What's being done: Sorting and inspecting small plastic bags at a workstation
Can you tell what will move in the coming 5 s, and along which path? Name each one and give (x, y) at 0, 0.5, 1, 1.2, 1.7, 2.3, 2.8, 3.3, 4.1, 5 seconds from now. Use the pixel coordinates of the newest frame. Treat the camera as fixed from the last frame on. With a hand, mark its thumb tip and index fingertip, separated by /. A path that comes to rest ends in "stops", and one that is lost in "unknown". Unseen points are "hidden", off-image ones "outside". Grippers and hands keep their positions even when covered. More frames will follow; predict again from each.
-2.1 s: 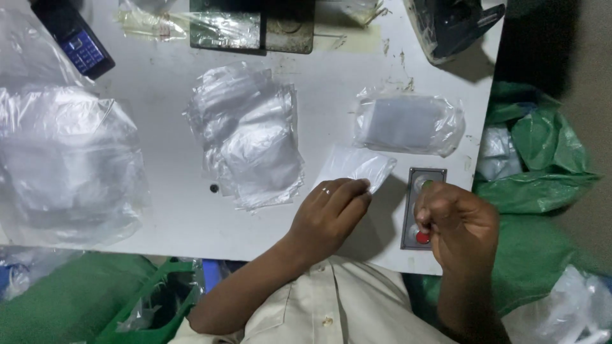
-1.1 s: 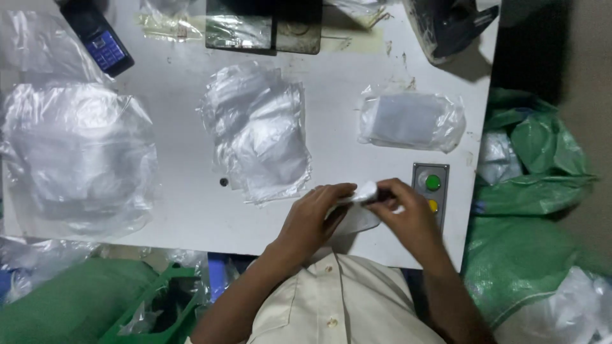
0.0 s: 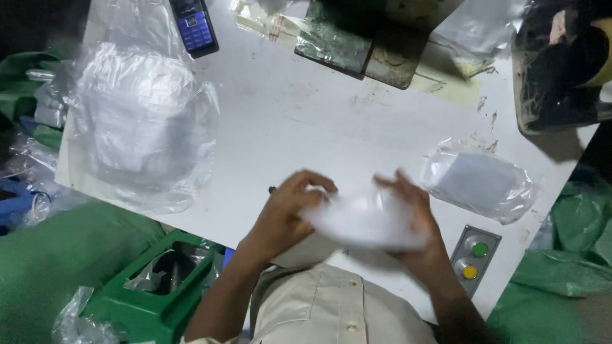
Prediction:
stack of small clear plastic bags: (363, 220) (347, 251) (369, 207) (365, 208) (368, 202) (344, 227) (361, 191) (370, 174) (353, 238) (358, 247)
clear plastic outer bag: hidden hidden hidden (193, 136) (242, 165) (318, 172) (361, 186) (372, 171) (354, 238) (359, 247)
left hand: (325, 213)/(334, 207) (335, 224)/(327, 217) (238, 193)/(235, 194) (187, 172)/(183, 172) (263, 175)/(265, 174) (354, 188)/(347, 200) (405, 233)/(397, 229) (371, 206)/(379, 174) (346, 228)/(345, 215) (344, 232)/(338, 229)
right hand: (372, 245)/(399, 173) (352, 258)/(351, 257) (355, 226)/(357, 216) (353, 226)/(358, 205) (358, 216)/(363, 203) (355, 224)/(351, 211) (375, 244)/(369, 233) (385, 192)/(398, 175) (362, 232)/(363, 217) (395, 214)/(390, 198)

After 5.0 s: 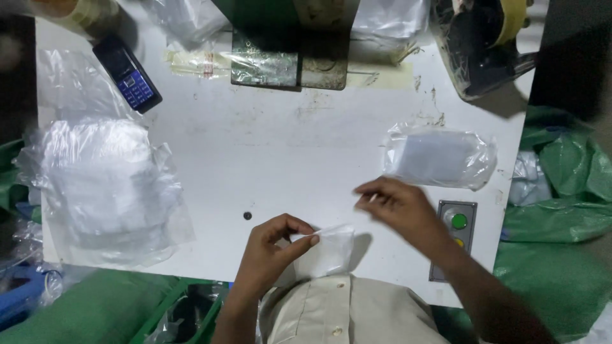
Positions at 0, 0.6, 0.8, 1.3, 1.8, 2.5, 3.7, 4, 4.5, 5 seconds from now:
stack of small clear plastic bags: (327, 250) (317, 199) (327, 198) (357, 226) (273, 162) stops
clear pouch of folded bags: (440, 159) (440, 159) (440, 159) (440, 159) (369, 173) (351, 193) (347, 245) (332, 204) (347, 198) (372, 216)
clear plastic outer bag: (327, 250) (317, 199) (327, 198) (357, 226) (273, 162) stops
left hand: (317, 238)/(311, 237) (325, 220)/(322, 222) (341, 223)/(338, 227) (340, 210)/(329, 205) (359, 209)/(367, 182) (339, 199)/(338, 195) (335, 246)/(331, 242) (340, 242)/(336, 242) (359, 230)/(357, 234) (360, 231)/(351, 219)
right hand: (363, 208)/(355, 194) (518, 82)/(528, 97) (470, 138)/(477, 147) (376, 210)/(384, 206) (374, 183)/(378, 172) (349, 257)/(345, 226) (406, 189)/(408, 179) (498, 40)/(507, 51) (457, 172)/(455, 186) (371, 236)/(372, 218)

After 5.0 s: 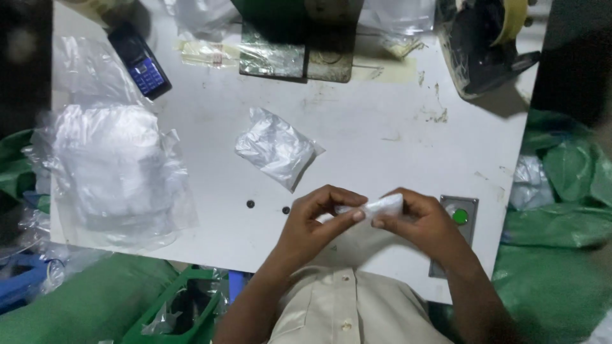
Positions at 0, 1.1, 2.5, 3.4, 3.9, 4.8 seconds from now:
stack of small clear plastic bags: (277, 148) (585, 198) hidden hidden hidden hidden
clear pouch of folded bags: (375, 208) (575, 223) hidden hidden hidden hidden
bunch of small clear plastic bags: (203, 15) (203, 15) outside (286, 156) stops
bunch of small clear plastic bags: (397, 17) (397, 17) (399, 59) (405, 180) (379, 261) (361, 227)
clear plastic outer bag: (277, 148) (585, 198) hidden hidden hidden hidden
left hand: (363, 216)/(355, 206) (338, 188)/(338, 175) outside/(272, 64) (392, 211)/(378, 216) (378, 290)/(381, 280) (344, 260)/(352, 240)
right hand: (374, 226)/(375, 209) (551, 224)/(597, 237) (396, 110)/(412, 116) (476, 288)/(451, 200) (396, 278)/(391, 241) (356, 252)/(355, 237)

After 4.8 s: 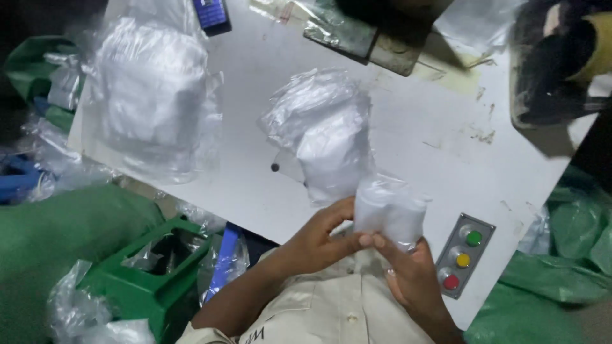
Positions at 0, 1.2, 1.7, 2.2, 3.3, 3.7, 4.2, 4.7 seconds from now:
bunch of small clear plastic bags: (390, 212) (397, 202) (363, 210) (369, 232) (429, 185) (413, 191) (388, 232) (428, 181)
left hand: (370, 236)/(379, 220) (223, 157)/(210, 140) (346, 189)/(352, 200) (385, 188)/(369, 202) (411, 217)/(421, 188) (395, 189)/(405, 187) (384, 212)/(380, 204) (413, 217)/(404, 224)
right hand: (370, 237)/(372, 224) (387, 212)/(395, 195) (361, 214)/(360, 202) (381, 228)/(367, 200) (420, 208)/(430, 199) (391, 242)/(398, 221) (400, 230)/(399, 221) (608, 128)/outside

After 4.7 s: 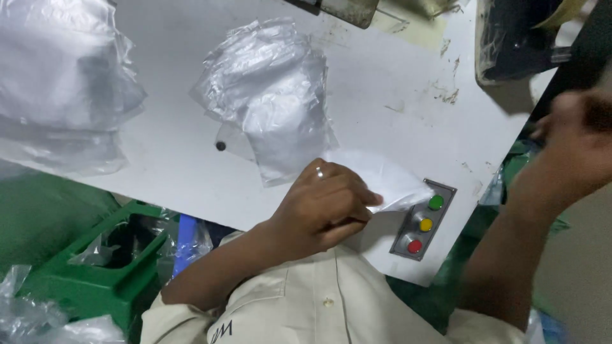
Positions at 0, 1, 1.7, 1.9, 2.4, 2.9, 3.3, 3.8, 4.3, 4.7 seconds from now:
bunch of small clear plastic bags: (268, 98) (268, 98) (268, 98) (268, 98) (281, 104) (319, 240) (351, 215) (431, 181) (334, 185) (316, 204)
bunch of small clear plastic bags: (382, 180) (409, 198) (459, 205) hidden hidden hidden hidden hidden hidden hidden
left hand: (371, 211)/(361, 221) (394, 212)/(387, 214) (360, 211)/(363, 190) (311, 185)/(310, 177) (264, 102)/(228, 87) (301, 260)/(269, 266) (287, 136)/(274, 119) (315, 193)/(315, 153) (219, 158)/(219, 158) (93, 115)/(99, 122)
right hand: (568, 96)/(576, 103) (405, 202)/(408, 219) (468, 204)/(483, 205) (511, 219)/(519, 218) (295, 170)/(323, 129) (345, 243)/(354, 247) (357, 214)/(357, 211) (411, 180)/(436, 193) (325, 191)/(322, 168) (307, 209)/(305, 188)

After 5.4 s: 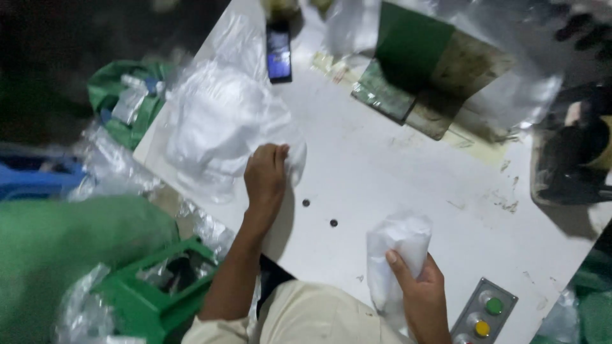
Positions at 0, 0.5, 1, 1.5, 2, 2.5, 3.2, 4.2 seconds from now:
bunch of small clear plastic bags: (399, 256) (388, 259) (383, 264) (392, 231) (410, 232) (400, 229) (388, 282) (372, 274)
clear plastic outer bag: (277, 139) (346, 208) (372, 236) (385, 217) (403, 225) (397, 222) (382, 279) (367, 276)
left hand: (283, 147)/(283, 159) (364, 239)/(369, 230) (374, 210)/(377, 225) (391, 226)/(392, 224) (403, 242)/(398, 244) (392, 231)/(381, 225) (384, 264)/(382, 254) (368, 261)/(363, 254)
right hand: (390, 253)/(391, 253) (375, 259)/(379, 247) (386, 262)/(391, 233) (406, 253)/(403, 223) (460, 242)/(438, 231) (402, 236)/(406, 227) (389, 271)/(397, 244) (383, 267)/(384, 263)

